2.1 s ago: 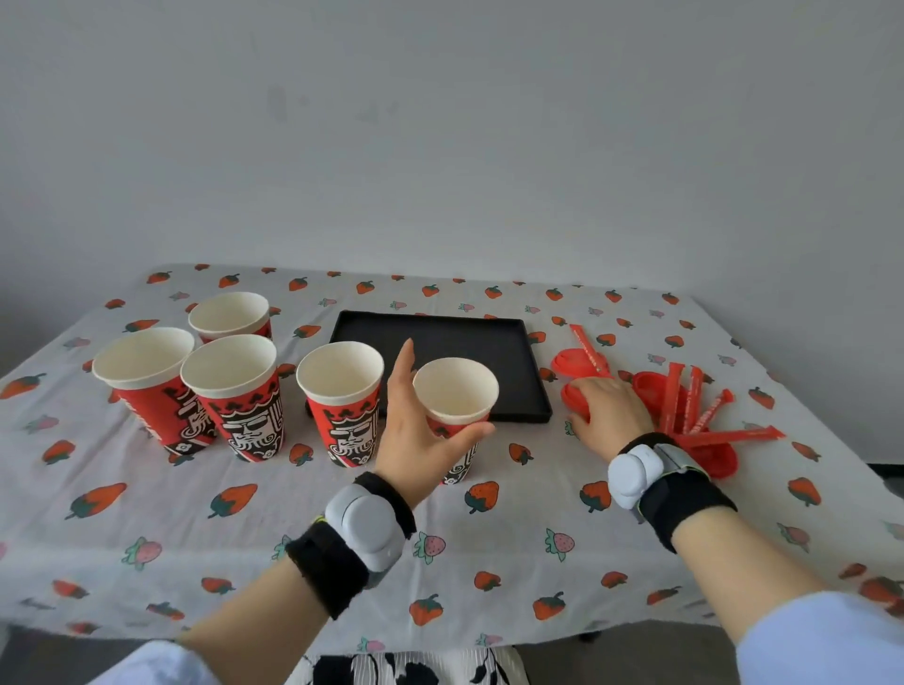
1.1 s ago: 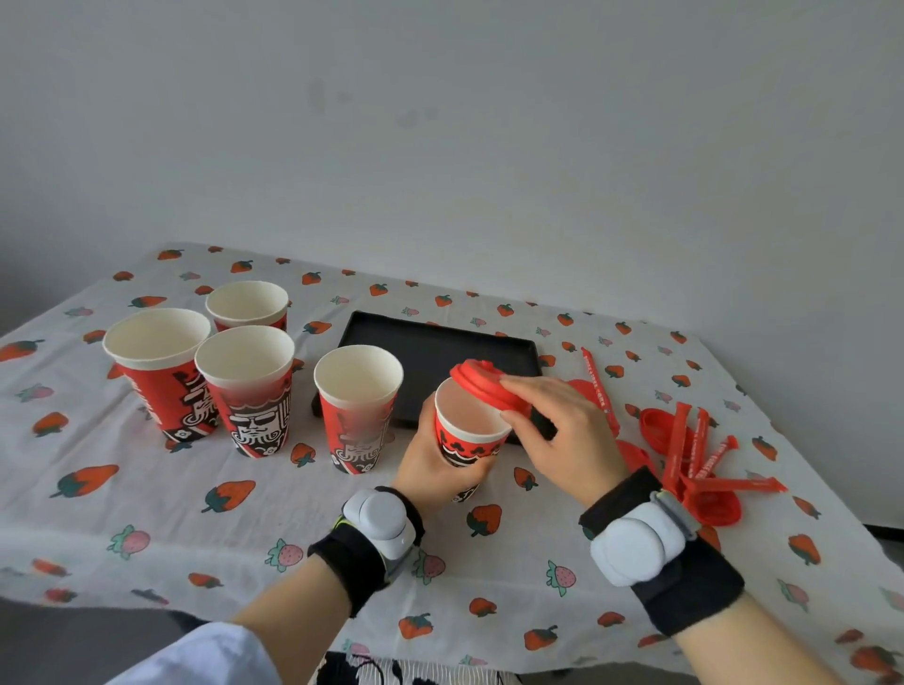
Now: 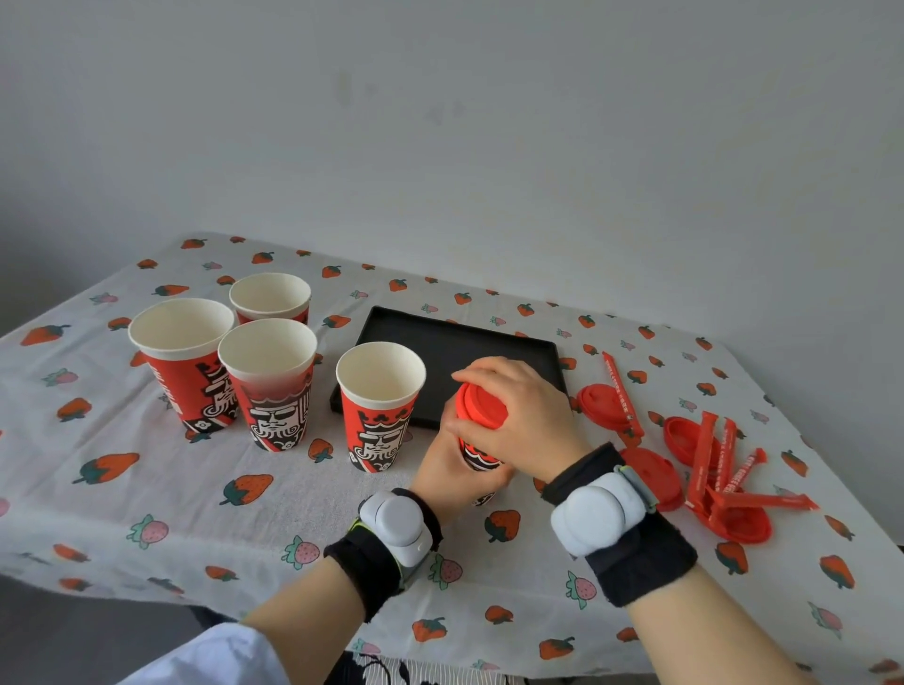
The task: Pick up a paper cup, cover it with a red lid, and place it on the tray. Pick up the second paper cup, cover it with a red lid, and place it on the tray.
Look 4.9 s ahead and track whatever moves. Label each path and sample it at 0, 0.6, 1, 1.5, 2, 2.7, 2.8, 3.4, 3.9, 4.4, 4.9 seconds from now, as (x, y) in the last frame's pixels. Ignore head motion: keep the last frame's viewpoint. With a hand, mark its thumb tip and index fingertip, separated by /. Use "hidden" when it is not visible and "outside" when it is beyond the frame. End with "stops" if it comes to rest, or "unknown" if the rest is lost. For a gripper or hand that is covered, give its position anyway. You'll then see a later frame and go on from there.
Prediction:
red printed paper cup: (480, 445) (479, 443) (484, 441) (493, 446) (519, 328) (403, 300) stops
red printed paper cup: (379, 407) (379, 407) (379, 407) (379, 407) (379, 407) (379, 407) (379, 407) (379, 407) (380, 417) (495, 447) (497, 444)
red plastic lid: (484, 404) (483, 402) (487, 409) (504, 407) (549, 275) (410, 265) stops
red plastic lid: (653, 477) (653, 477) (653, 477) (653, 477) (653, 477) (653, 477) (653, 477) (653, 477) (653, 477) (644, 470) (639, 441)
left hand: (521, 462)/(488, 394) (524, 462)/(490, 395) (523, 464)/(487, 390) (508, 491)/(479, 402) (461, 308)/(470, 283) (344, 205)/(361, 208) (344, 204)/(360, 206) (377, 249)/(385, 243) (423, 414)/(411, 329) (540, 453)/(513, 360) (529, 479)/(474, 374)
right hand: (448, 420)/(454, 369) (448, 418)/(451, 377) (474, 377)/(452, 373) (479, 470)/(518, 387) (519, 332)/(558, 270) (400, 303)/(426, 262) (399, 301)/(423, 261) (431, 321)/(467, 278) (542, 434)/(559, 394) (613, 490)/(630, 466) (608, 437)/(629, 407)

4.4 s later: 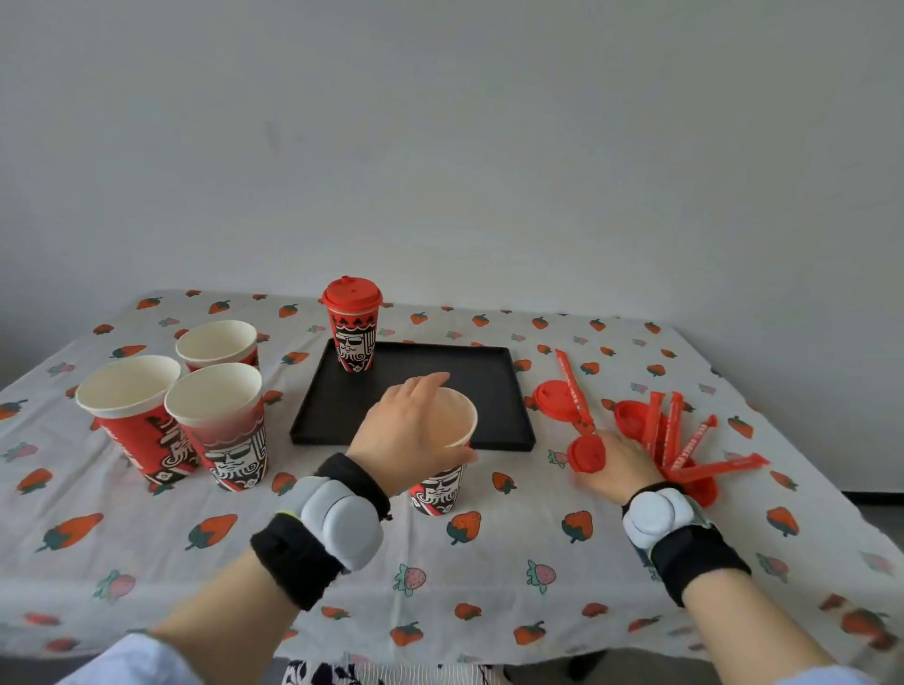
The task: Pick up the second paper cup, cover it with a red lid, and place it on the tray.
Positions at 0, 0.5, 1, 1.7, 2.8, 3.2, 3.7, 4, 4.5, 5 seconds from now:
red printed paper cup: (439, 452) (442, 448) (442, 449) (443, 455) (430, 467) (436, 467) (437, 467) (433, 470) (437, 466) (375, 380)
red plastic lid: (593, 453) (578, 427) (439, 394) (438, 418) (437, 421) (440, 418) (438, 418) (439, 419) (439, 421) (376, 335)
left hand: (480, 450)/(448, 369) (476, 477)/(411, 387) (470, 478)/(432, 418) (473, 475)/(434, 411) (406, 385)/(429, 373) (409, 391)/(440, 378) (404, 401)/(435, 384) (406, 397)/(439, 383) (397, 419)/(424, 417) (312, 431)/(332, 421)
right hand: (569, 477)/(583, 452) (550, 427)/(569, 396) (426, 430)/(423, 355) (429, 455)/(421, 383) (442, 409)/(434, 382) (466, 403)/(446, 384) (461, 400)/(447, 383) (420, 451)/(445, 388) (412, 496)/(433, 435) (351, 403)/(378, 353)

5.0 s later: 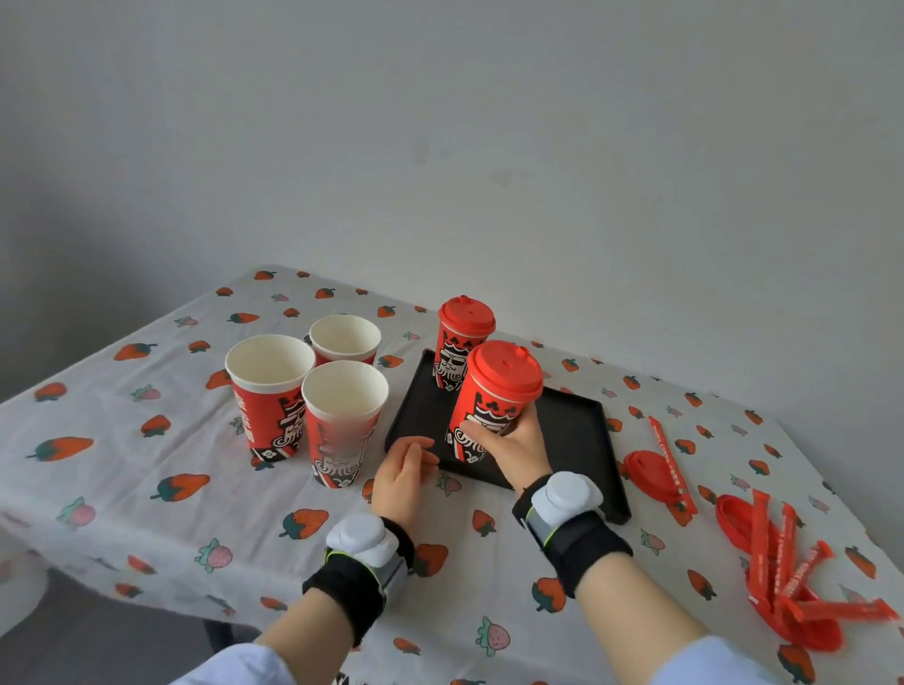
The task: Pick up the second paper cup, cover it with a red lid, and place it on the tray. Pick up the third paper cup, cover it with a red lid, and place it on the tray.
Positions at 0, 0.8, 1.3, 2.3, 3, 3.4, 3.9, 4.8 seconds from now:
red printed paper cup: (490, 414) (447, 393) stops
red printed paper cup: (342, 424) (342, 424) (342, 424) (363, 429) (513, 473) (516, 473) (520, 473) (510, 484)
red plastic lid: (506, 370) (454, 356) stops
red plastic lid: (654, 476) (654, 476) (654, 476) (654, 476) (654, 476) (647, 470) (650, 473) (528, 439)
left hand: (412, 447)/(433, 442) (417, 451)/(435, 439) (437, 455)/(448, 447) (392, 464)/(334, 428) (521, 523)/(496, 453) (527, 524)/(501, 454) (531, 526)/(514, 454) (526, 524)/(500, 453)
right hand: (461, 431)/(493, 385) (417, 413)/(463, 376) (513, 496)/(516, 481) (528, 523)/(528, 512) (610, 472)/(617, 455) (644, 485)/(647, 490) (634, 483)/(663, 465) (510, 462)/(519, 392)

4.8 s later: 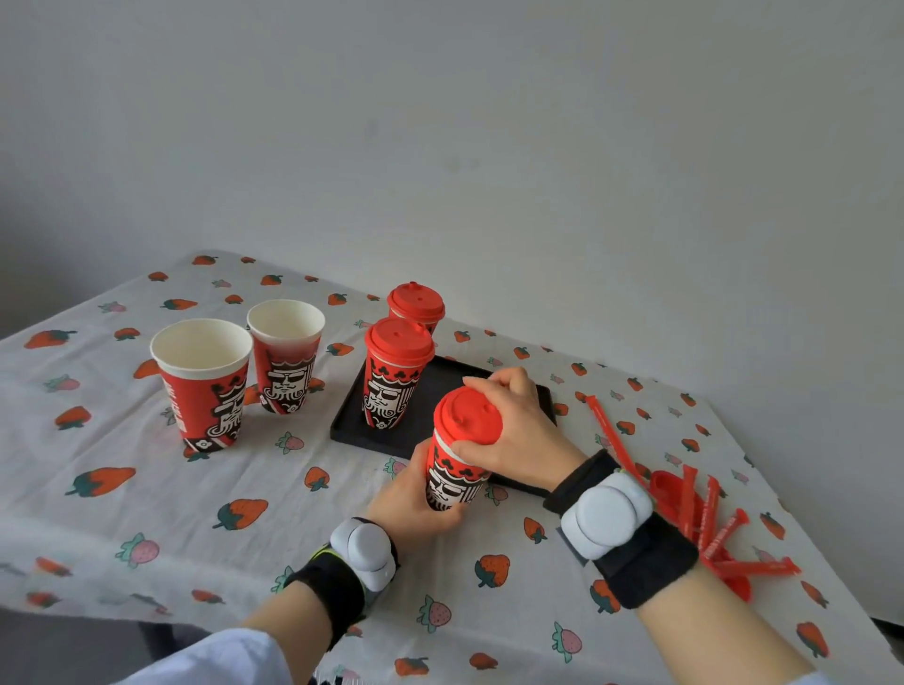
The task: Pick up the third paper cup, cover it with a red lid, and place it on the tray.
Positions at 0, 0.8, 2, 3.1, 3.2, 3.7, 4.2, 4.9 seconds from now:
red printed paper cup: (455, 466) (453, 475) (465, 473) (466, 473) (459, 471) (479, 395) (470, 361) (471, 359)
red plastic lid: (469, 419) (471, 428) (477, 428) (478, 429) (473, 423) (493, 354) (482, 328) (482, 324)
left hand: (470, 504)/(446, 436) (436, 474)/(440, 423) (444, 392)/(478, 390) (445, 396)/(466, 388) (427, 405)/(454, 397) (421, 434)/(438, 441) (421, 432)/(433, 440) (423, 434)/(430, 445)
right hand: (451, 442)/(462, 374) (448, 454)/(467, 387) (504, 420)/(483, 394) (425, 508)/(469, 447) (428, 504)/(468, 452) (456, 423)/(485, 388) (452, 387)/(481, 366) (474, 437)/(493, 407)

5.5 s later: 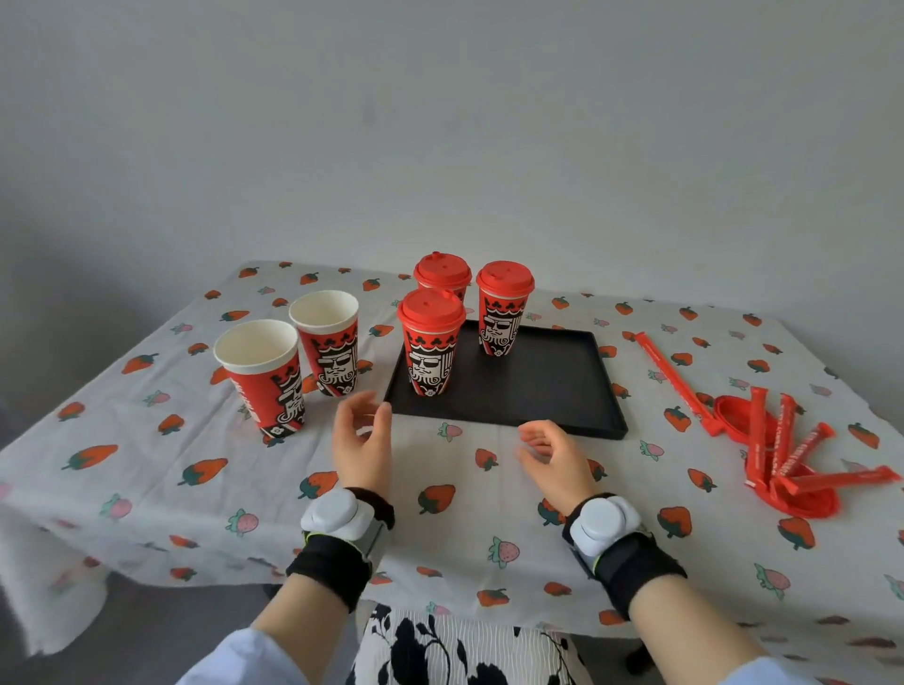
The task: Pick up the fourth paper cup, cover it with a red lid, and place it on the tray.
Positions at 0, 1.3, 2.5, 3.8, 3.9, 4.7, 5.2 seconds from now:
red printed paper cup: (266, 379) (486, 389) (494, 399) (494, 408) (494, 409) (495, 421) (497, 419)
red plastic lid: (740, 419) (740, 419) (701, 383) (505, 365) stops
left hand: (385, 404)/(377, 394) (515, 423)/(470, 381) (514, 438)/(476, 379) (517, 433)/(477, 378) (518, 433)/(478, 376) (459, 359)/(464, 335) (474, 346)/(502, 335)
right hand: (516, 449)/(518, 432) (536, 436)/(532, 423) (733, 382)/(729, 363) (503, 338)/(498, 342) (501, 341)/(496, 344) (497, 345)/(498, 346) (499, 344)/(497, 335)

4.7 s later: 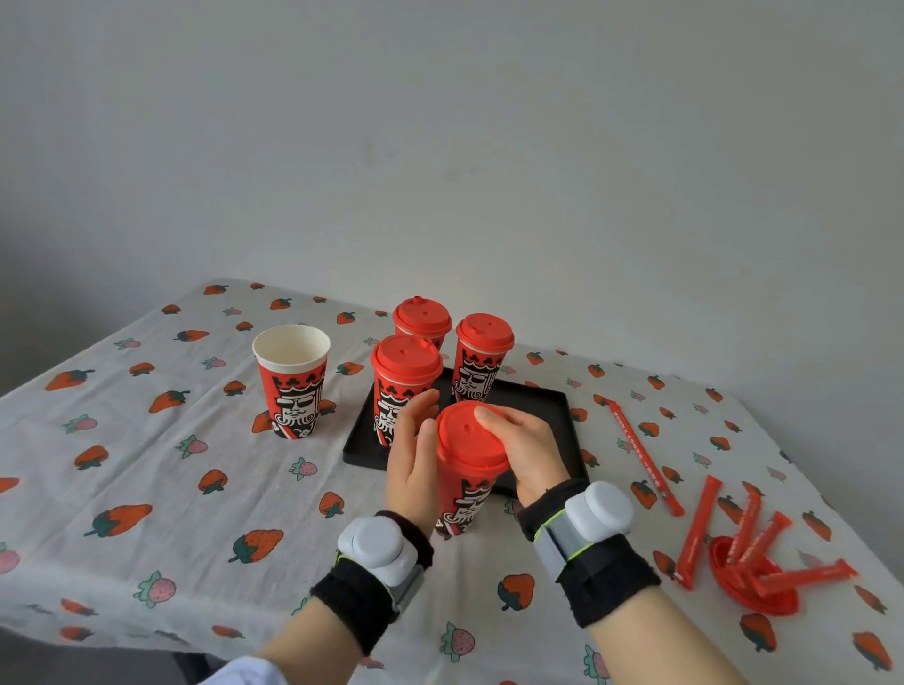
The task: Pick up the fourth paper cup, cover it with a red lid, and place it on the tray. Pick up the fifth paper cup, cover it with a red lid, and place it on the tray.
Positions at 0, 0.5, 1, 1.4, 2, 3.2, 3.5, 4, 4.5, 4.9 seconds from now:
red printed paper cup: (463, 489) (466, 488) (465, 487) (469, 491) (465, 488) (475, 410) stops
red printed paper cup: (292, 381) (292, 381) (292, 381) (292, 381) (292, 381) (292, 381) (292, 381) (292, 381) (302, 412) (445, 464)
red plastic lid: (473, 436) (476, 436) (475, 438) (479, 439) (476, 439) (482, 370) stops
left hand: (432, 419)/(440, 393) (449, 407)/(479, 397) (448, 406)/(479, 399) (448, 407)/(478, 401) (429, 443)/(447, 438) (411, 459)/(430, 475) (418, 460)/(424, 467) (320, 397)/(243, 362) (334, 424)/(286, 392) (466, 488)/(434, 435)
right hand: (473, 406)/(473, 408) (475, 405)/(474, 396) (481, 405)/(472, 401) (513, 401)/(476, 407) (438, 507)/(475, 443) (473, 438)/(512, 410) (466, 517)/(469, 504) (463, 522)/(467, 513) (468, 516)/(468, 510) (515, 506)/(515, 495)

